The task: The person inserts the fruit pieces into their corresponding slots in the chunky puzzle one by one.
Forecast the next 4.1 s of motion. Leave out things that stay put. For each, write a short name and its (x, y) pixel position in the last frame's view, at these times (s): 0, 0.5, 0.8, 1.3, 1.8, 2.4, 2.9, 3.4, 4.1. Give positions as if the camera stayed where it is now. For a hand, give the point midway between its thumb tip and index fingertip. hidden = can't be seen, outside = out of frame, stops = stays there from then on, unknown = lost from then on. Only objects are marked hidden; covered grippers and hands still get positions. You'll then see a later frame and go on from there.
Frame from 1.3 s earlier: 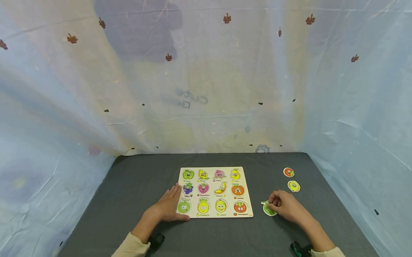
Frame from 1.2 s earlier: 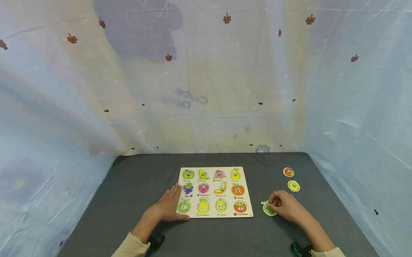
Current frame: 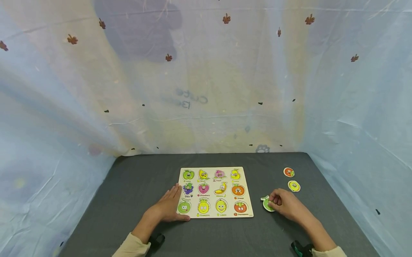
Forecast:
green watermelon puzzle piece: (269, 204) (264, 201) (258, 198) (248, 196) (238, 196) (228, 196) (220, 197) (214, 198) (206, 199)
right hand: (267, 205) (262, 202) (257, 199) (246, 196) (236, 197) (226, 198) (218, 199) (212, 199) (205, 200)

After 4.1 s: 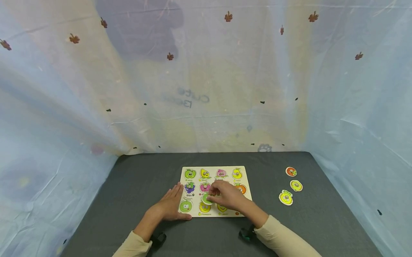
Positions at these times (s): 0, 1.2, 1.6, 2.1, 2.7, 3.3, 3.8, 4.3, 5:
green watermelon puzzle piece: (208, 198) (192, 201) (189, 203) (186, 204) stops
right hand: (206, 199) (190, 201) (186, 203) (184, 204) (183, 206) (183, 206) (186, 206) (195, 199) (212, 193)

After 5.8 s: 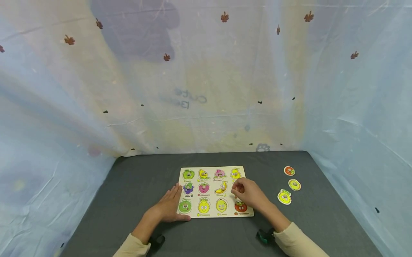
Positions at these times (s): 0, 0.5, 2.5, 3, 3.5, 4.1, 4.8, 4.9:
yellow pineapple puzzle piece: (284, 198) (284, 198) (284, 198) (285, 198) (284, 197) (283, 196) (273, 192) (271, 190)
right hand: (230, 193) (240, 192) (279, 193) (282, 196) (284, 197) (282, 197) (271, 193) (269, 192)

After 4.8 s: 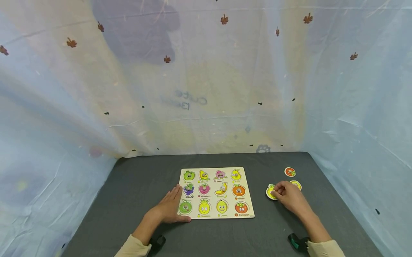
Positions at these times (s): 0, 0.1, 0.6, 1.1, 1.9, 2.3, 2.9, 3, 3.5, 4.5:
yellow pineapple puzzle piece: (273, 193) (271, 191) (262, 190) (252, 191) (237, 195) (232, 197) (224, 200) (223, 200) (219, 202) (210, 205)
right hand: (271, 194) (270, 193) (261, 192) (251, 192) (236, 196) (230, 198) (222, 201) (222, 201) (217, 203) (209, 206)

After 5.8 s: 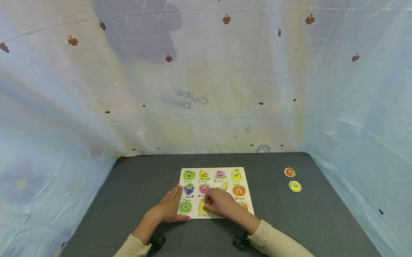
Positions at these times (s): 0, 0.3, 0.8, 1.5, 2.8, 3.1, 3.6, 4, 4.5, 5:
right hand: (202, 208) (202, 208) (203, 208) (212, 206) (242, 193) (250, 192) (259, 191) (267, 191) (276, 188) (287, 184)

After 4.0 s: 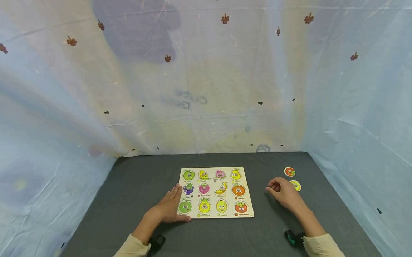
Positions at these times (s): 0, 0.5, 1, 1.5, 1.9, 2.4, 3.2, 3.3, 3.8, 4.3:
yellow lemon puzzle piece: (295, 186) (295, 186) (295, 186) (295, 186) (295, 186) (294, 185) (294, 185) (293, 185) (289, 184) (284, 184)
right hand: (266, 190) (276, 187) (286, 184) (291, 183) (294, 184) (294, 185) (294, 185) (293, 185) (289, 185) (283, 185)

